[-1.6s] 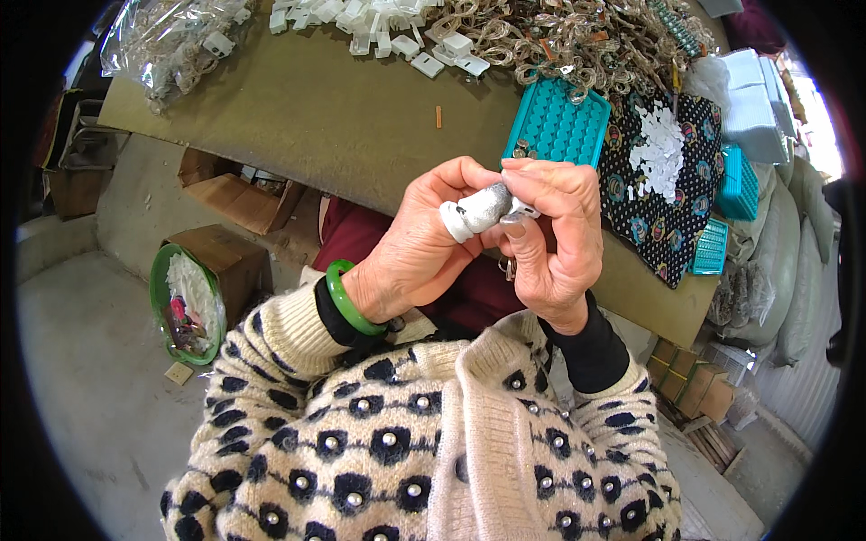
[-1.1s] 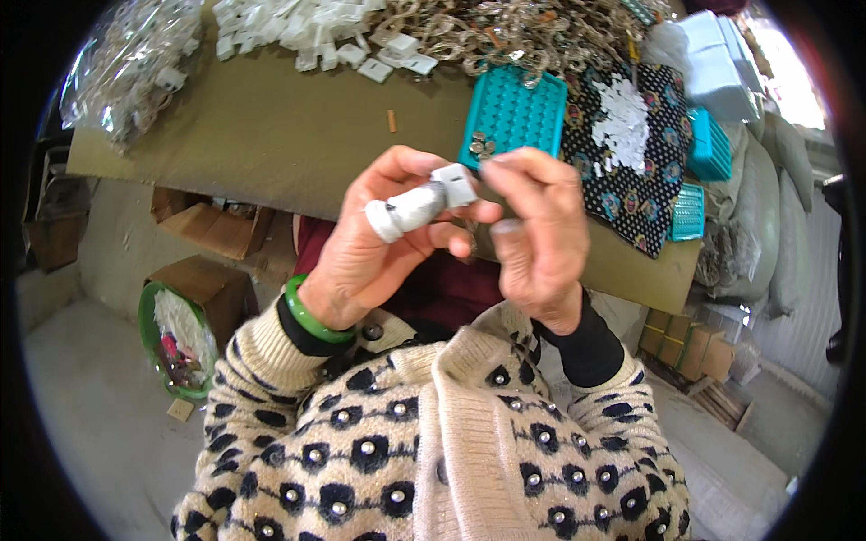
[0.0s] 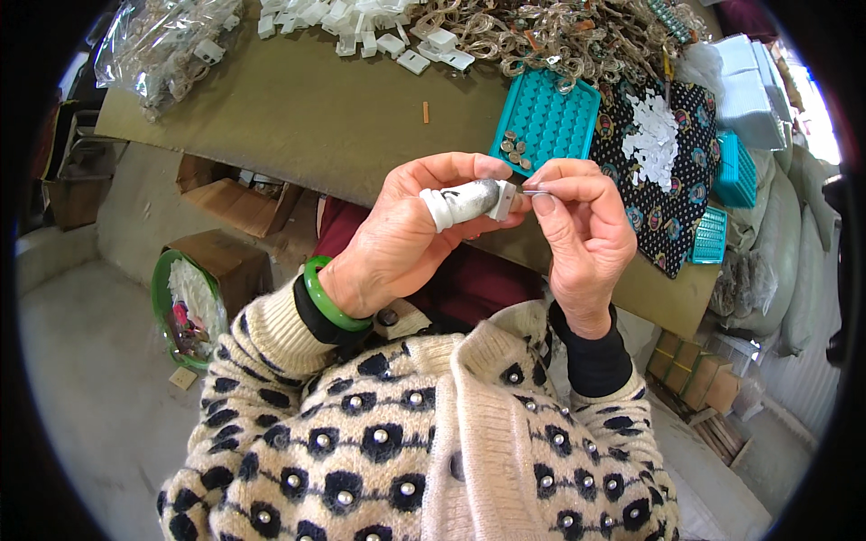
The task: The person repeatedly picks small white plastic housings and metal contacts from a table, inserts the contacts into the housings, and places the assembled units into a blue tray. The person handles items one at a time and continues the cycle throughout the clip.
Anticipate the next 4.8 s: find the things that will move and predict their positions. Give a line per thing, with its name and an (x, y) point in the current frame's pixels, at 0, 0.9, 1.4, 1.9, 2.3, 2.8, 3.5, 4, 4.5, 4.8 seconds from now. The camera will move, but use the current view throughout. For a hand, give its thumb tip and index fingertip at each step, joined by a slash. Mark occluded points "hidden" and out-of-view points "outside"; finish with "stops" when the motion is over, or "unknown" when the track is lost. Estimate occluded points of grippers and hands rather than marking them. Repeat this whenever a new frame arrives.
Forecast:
white plastic hinged housing: (502, 200) (500, 197) (463, 155) (455, 163) (452, 162) (441, 146) (424, 146) (422, 161) (419, 179) (418, 192)
coiled wire with metal contact: hidden hidden (447, 226) (459, 220) (468, 216) (472, 167) hidden hidden hidden hidden
coiled wire with metal contact: hidden hidden hidden (600, 15) outside (577, 40) (484, 127) (479, 167) (481, 183) (460, 172)
small white plastic tab: (533, 192) (507, 190) hidden hidden hidden hidden hidden hidden hidden hidden
left hand: (479, 184)/(501, 164) (482, 184)/(494, 167) (440, 132)/(469, 126) (450, 147)/(465, 137) (444, 145)/(460, 137) (440, 110)/(469, 101) (468, 140)/(469, 118) (445, 143)/(455, 141) (435, 156)/(461, 171) (401, 136)/(449, 144)
right hand: (536, 197)/(547, 190) (516, 196)/(518, 190) (512, 79)/(534, 71) (611, 4)/(608, 10) outside (617, 24)/(599, 28) (500, 144)/(503, 127) (491, 160)/(493, 153) (496, 171)/(494, 165) (479, 179)/(486, 169)

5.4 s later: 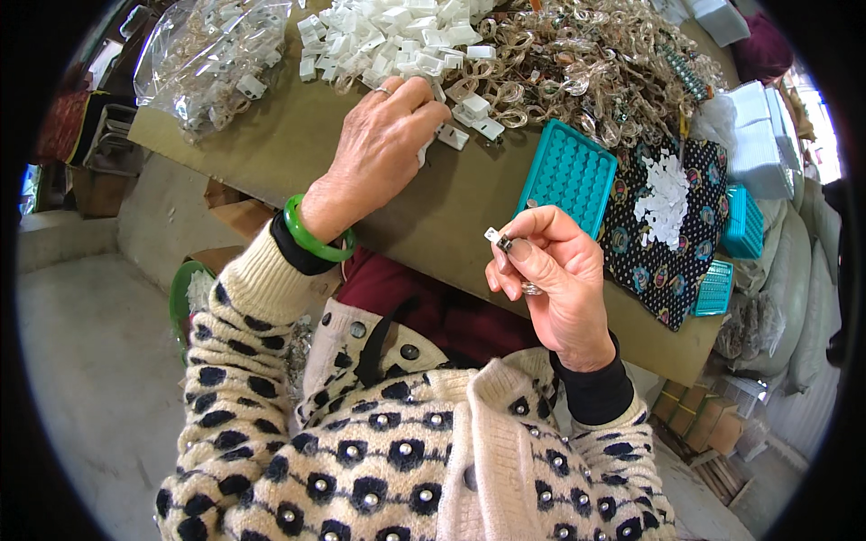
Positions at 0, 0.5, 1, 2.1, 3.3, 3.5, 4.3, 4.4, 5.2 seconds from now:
white plastic hinged housing: (417, 174) (396, 115) (438, 207) (442, 219) (419, 258) (411, 257) hidden hidden (454, 232)
white plastic hinged housing: (452, 135) (460, 103) (478, 182) (488, 196) (475, 232) (464, 238) (475, 234) (477, 233) (491, 218)
coiled wire with metal contact: (509, 252) (509, 220) (513, 221) (496, 214) (469, 252) (477, 296) (471, 307) (473, 306) (490, 291)
silver button cell: hidden hidden hidden hidden hidden hidden (547, 230) (544, 227) (564, 193)
left hand: (404, 130)/(440, 110) (422, 120)/(444, 89) (440, 203)/(470, 169) (487, 222)/(470, 196) (463, 261)/(466, 235) (445, 262)/(459, 235) (476, 255)/(477, 238) (478, 253)/(480, 238) (481, 242)/(491, 210)
right hand: (515, 244)/(508, 235) (519, 216)/(516, 208) (522, 217)/(525, 209) (515, 232)/(506, 228) (467, 256)/(469, 241) (533, 234)/(540, 225) (556, 239)/(556, 225) (551, 239)/(549, 225) (583, 199)/(580, 190)

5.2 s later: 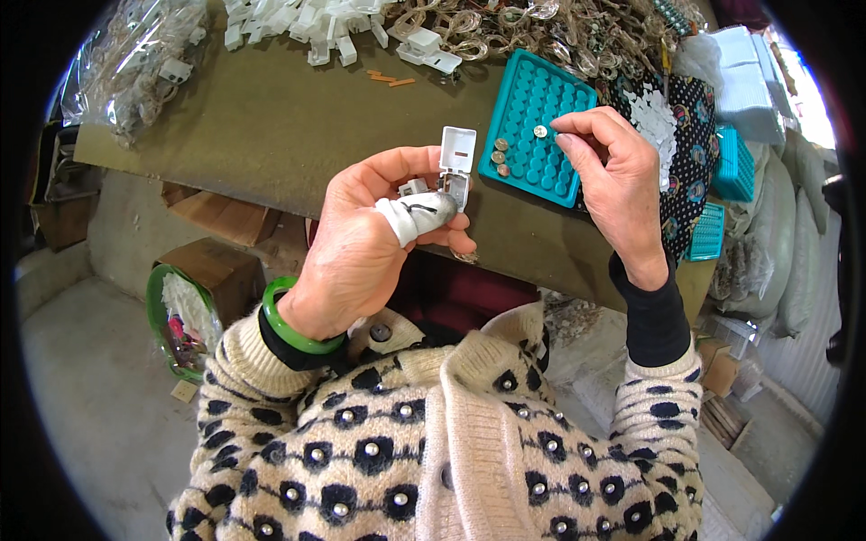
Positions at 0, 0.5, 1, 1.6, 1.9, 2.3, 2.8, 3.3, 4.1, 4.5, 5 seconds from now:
white plastic hinged housing: (456, 166) (456, 162) (452, 157) (467, 164) (470, 164) (450, 168) (471, 149) (458, 161) (434, 142) (476, 168) (476, 177)
coiled wire with metal contact: (463, 253) (474, 241) (460, 228) (476, 241) (478, 249) (466, 254) (484, 224) (441, 251) (426, 246) (449, 247) (460, 251)
silver button cell: (540, 131) (539, 130) (520, 141) (474, 183) hidden hidden hidden hidden hidden hidden hidden
silver button cell: hidden hidden hidden hidden (496, 148) (500, 141) (501, 158) (467, 168) hidden hidden hidden
left hand: (446, 196)/(455, 157) (445, 197)/(453, 148) (449, 193)/(454, 149) (457, 202)/(464, 160) (460, 207)/(465, 170) (431, 183)/(451, 165) (429, 170)/(460, 137) (420, 186)/(449, 150) (412, 172)/(438, 142) (431, 183)/(458, 158) (443, 193)/(457, 166)
right hand: (563, 137)/(559, 127) (548, 132)/(541, 120) (528, 153)/(529, 138) (484, 188)/(489, 175) (482, 202)/(481, 190) (512, 148)/(503, 129) (516, 157)/(511, 140) (480, 167)/(472, 151) (466, 210)/(448, 175) (495, 144)/(486, 114) (485, 159)/(495, 148)

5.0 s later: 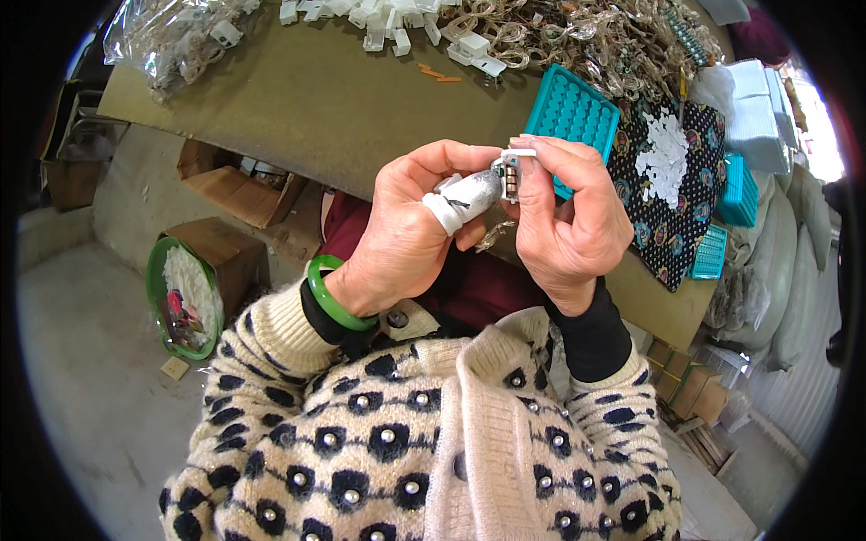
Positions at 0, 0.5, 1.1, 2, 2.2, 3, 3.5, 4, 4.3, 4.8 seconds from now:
white plastic hinged housing: (514, 169) (497, 170) (496, 185) (516, 199) (499, 204) (506, 193) (503, 203) (509, 212) (513, 213) (513, 206)
coiled wire with metal contact: (492, 235) (483, 231) (476, 242) hidden hidden (517, 221) (474, 229) (478, 236) (480, 241) hidden
small white plastic tab: hidden hidden hidden hidden hidden (645, 185) (523, 203) (522, 211) (522, 213) (526, 206)
left hand: (483, 179)/(497, 158) (473, 182)/(482, 158) (471, 171)/(480, 178) (490, 181)/(492, 187) (484, 185)/(480, 180) (484, 186)/(507, 165) (483, 189)/(505, 173) (493, 196)/(511, 185) (497, 197)/(512, 185) (493, 188)/(510, 183)
right hand: (523, 155)/(535, 144) (506, 161)/(510, 142) (472, 189)/(495, 162) (486, 200)/(521, 181) (485, 209)/(511, 170) (645, 191)/(648, 190) (539, 204)/(537, 195) (536, 219)/(537, 209) (539, 217)/(539, 213) (538, 209)/(542, 202)

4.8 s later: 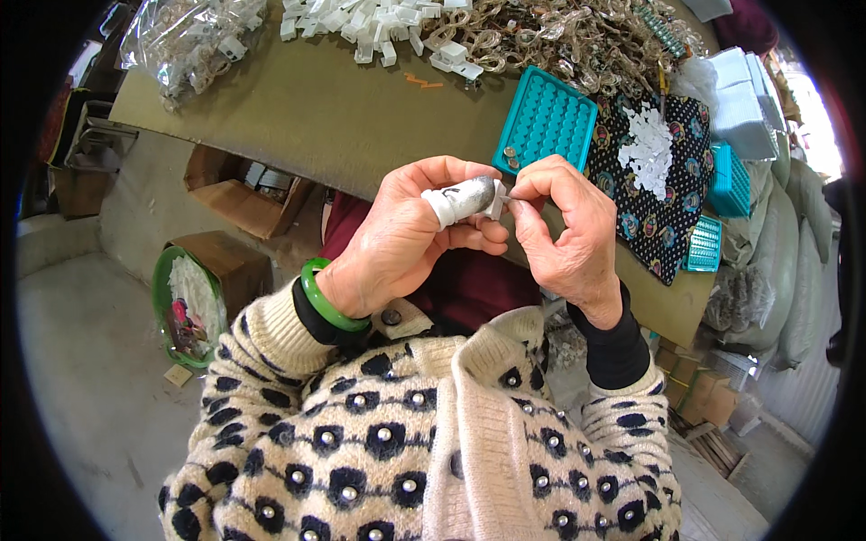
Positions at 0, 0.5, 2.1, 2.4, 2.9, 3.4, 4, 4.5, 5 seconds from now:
white plastic hinged housing: (495, 199) (478, 187) hidden (422, 172) (416, 171) (415, 188) (413, 208) hidden hidden
white plastic hinged housing: (463, 68) (463, 68) (463, 68) (463, 68) (463, 68) (463, 68) (463, 68) (440, 73) (452, 76)
coiled wire with metal contact: hidden hidden (543, 45) (533, 140) (474, 159) (473, 171) (462, 172) (441, 201) (484, 148)
left hand: (475, 182)/(493, 178) (464, 164)/(484, 155) (455, 140)/(474, 127) (427, 128)/(457, 103) (458, 165)/(471, 131) (444, 171)/(453, 174) (420, 158)/(441, 161) (415, 77)/(421, 55) (420, 93)/(428, 68)
right hand: (521, 202)/(523, 193) (520, 97)/(535, 103) (568, 30)/(558, 18) (564, 118)/(555, 105) (482, 176)/(491, 168) (497, 186)/(496, 178) (478, 195)/(488, 186) (441, 166)/(435, 159) (492, 98)/(491, 94)

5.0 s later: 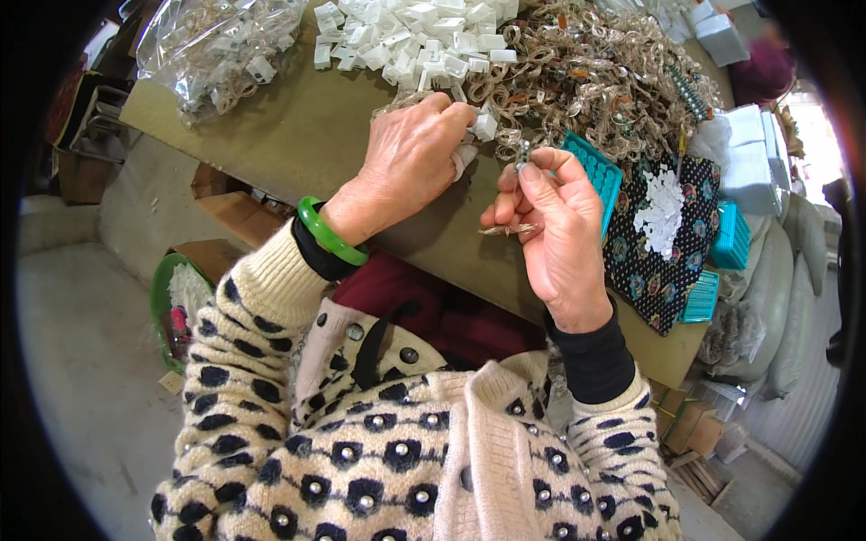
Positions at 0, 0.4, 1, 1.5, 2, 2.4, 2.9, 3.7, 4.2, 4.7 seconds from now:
white plastic hinged housing: hidden hidden (455, 237) (449, 234) (444, 230) (453, 234) (453, 237) (442, 257) hidden hidden
white plastic hinged housing: (483, 126) (452, 136) (511, 229) (485, 205) (494, 212) (499, 214) (497, 224) (470, 206) (468, 212) (479, 230)
coiled wire with metal contact: (514, 214) (509, 184) (523, 221) (501, 230) (517, 259) (506, 245) (508, 238) (527, 278) (471, 297) (465, 308)
left hand: (451, 143)/(462, 118) (447, 139)/(449, 128) (495, 266)/(508, 203) (465, 220)/(487, 192) (467, 237)/(482, 202) (487, 249)/(487, 219) (495, 239)/(487, 218) (450, 213)/(467, 200) (445, 230)/(466, 210) (473, 241)/(484, 230)
right hand: (528, 166)/(526, 159) (515, 193)/(515, 184) (530, 235)/(530, 221) (517, 243)/(519, 231) (528, 241)/(524, 234) (518, 252)/(518, 243) (524, 252)/(518, 249) (501, 251)/(507, 242) (532, 264)/(540, 249) (548, 215)/(559, 212)

